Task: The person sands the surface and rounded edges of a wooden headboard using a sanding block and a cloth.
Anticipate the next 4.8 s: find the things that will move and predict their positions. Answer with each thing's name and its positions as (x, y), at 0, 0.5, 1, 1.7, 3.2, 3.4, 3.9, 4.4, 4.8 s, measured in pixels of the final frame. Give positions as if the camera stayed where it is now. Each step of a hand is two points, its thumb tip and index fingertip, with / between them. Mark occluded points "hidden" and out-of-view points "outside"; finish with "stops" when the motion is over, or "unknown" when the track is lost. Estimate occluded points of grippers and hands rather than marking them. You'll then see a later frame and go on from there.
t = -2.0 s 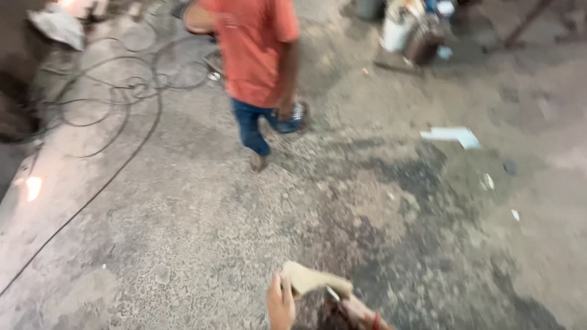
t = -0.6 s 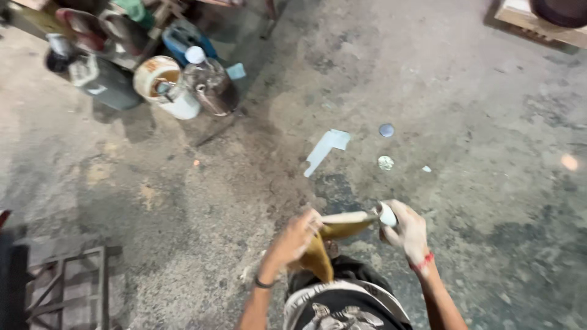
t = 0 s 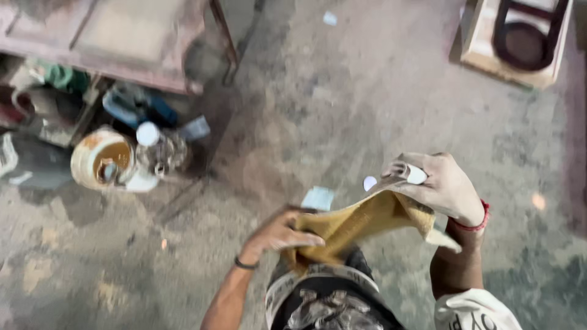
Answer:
yellow cloth: (358, 225) (323, 63) outside outside outside outside outside outside outside
small white folded sanding block: (410, 173) (369, 61) outside outside outside outside outside outside outside
left hand: (317, 243)/(323, 218) (319, 47)/(324, 46) outside outside outside outside outside outside outside
right hand: (390, 182)/(390, 167) (366, 55)/(364, 59) outside outside outside outside outside outside outside

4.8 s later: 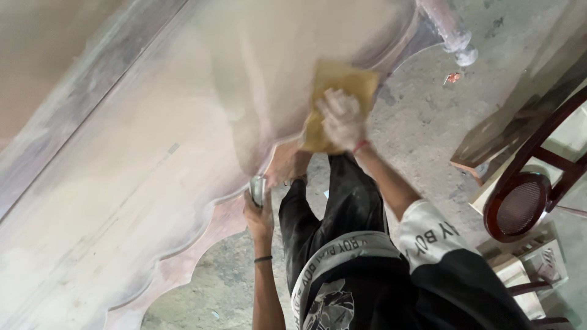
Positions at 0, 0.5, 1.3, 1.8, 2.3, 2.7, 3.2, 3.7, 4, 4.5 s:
yellow cloth: (339, 105) (338, 91) (425, 12) outside outside outside outside outside outside outside
small white folded sanding block: (258, 191) (345, 150) (333, 91) outside outside (282, 9) outside outside outside outside
left hand: (267, 192)/(258, 192) (352, 157)/(343, 148) (342, 93)/(327, 85) (290, 1)/outside (288, 4)/outside (286, 6)/(271, 8) outside outside outside outside
right hand: (324, 122)/(320, 102) (318, 124)/(317, 97) (415, 6)/outside outside outside outside outside outside outside outside

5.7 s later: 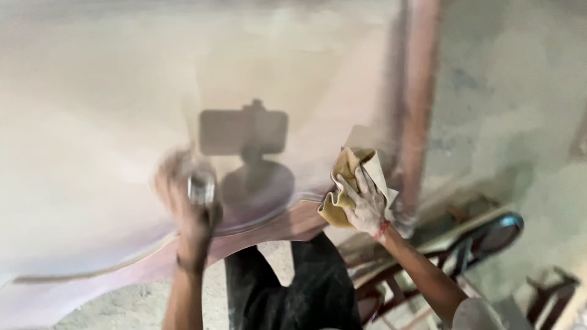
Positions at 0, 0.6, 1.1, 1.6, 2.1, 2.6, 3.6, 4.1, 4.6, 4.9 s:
yellow cloth: (356, 188) (154, 250) outside outside outside outside outside outside outside outside
small white folded sanding block: (201, 189) (237, 328) (231, 329) outside outside outside outside outside outside outside
left hand: (207, 190)/(195, 171) (241, 329)/(231, 325) (231, 324)/(221, 324) outside outside outside outside outside outside outside
right hand: (340, 200)/(338, 177) (161, 269)/(117, 254) outside outside outside outside outside outside outside outside

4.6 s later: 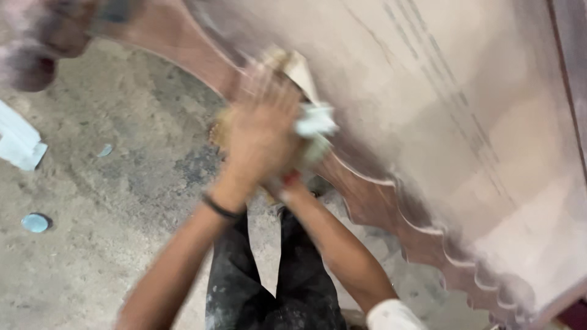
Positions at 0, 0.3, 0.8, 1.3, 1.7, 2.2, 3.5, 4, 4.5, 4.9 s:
yellow cloth: (273, 124) (254, 94) (387, 207) (441, 256) (440, 261) (480, 287) outside outside outside outside
small white folded sanding block: (314, 121) (252, 70) (421, 219) (472, 266) (465, 285) (500, 294) outside outside outside outside
left hand: (304, 132)/(287, 101) (238, 90)/(245, 58) (413, 222)/(416, 202) (467, 271)/(476, 250) (460, 283)/(464, 264) (495, 297)/(501, 281) outside outside outside outside
right hand: (250, 154)/(264, 129) (210, 117)/(232, 86) (382, 210)/(390, 192) (426, 247)/(431, 227) (444, 258)/(436, 247) (487, 285)/(479, 271) outside outside outside outside

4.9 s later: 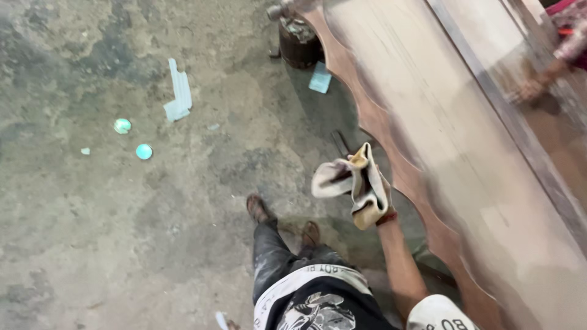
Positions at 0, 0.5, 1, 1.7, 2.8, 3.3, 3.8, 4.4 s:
yellow cloth: (358, 185) (292, 96) (284, 8) outside hidden hidden outside outside
small white folded sanding block: (222, 321) (175, 188) (247, 22) outside hidden hidden hidden outside
left hand: (229, 296)/(230, 294) (185, 183)/(185, 192) (250, 23)/(251, 16) outside unknown
right hand: (371, 175)/(348, 175) (300, 89)/(289, 89) (287, 8)/(299, 3) outside unknown

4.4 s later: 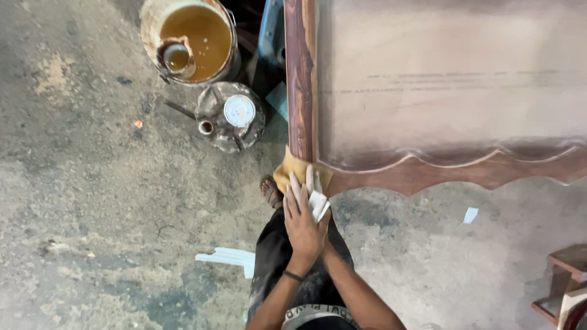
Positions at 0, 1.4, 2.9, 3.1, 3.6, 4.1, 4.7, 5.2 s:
yellow cloth: (299, 179) (325, 173) (308, 20) (311, 69) (315, 134) (423, 121) (454, 2) outside
small white folded sanding block: (318, 205) (353, 184) (353, 14) (357, 66) (355, 124) (411, 119) (418, 128) (417, 131)
left hand: (324, 212)/(303, 184) (363, 190)/(337, 170) (345, 40)/outside (349, 88)/(339, 38) (354, 140)/(338, 101) (413, 128)/(408, 100) (415, 134)/(409, 105) (408, 143)/(402, 114)
right hand: (300, 200)/(305, 175) (342, 186)/(331, 171) (304, 79)/(317, 57) (339, 90)/(331, 74) (317, 165)/(320, 143) (433, 115)/(436, 100) outside outside

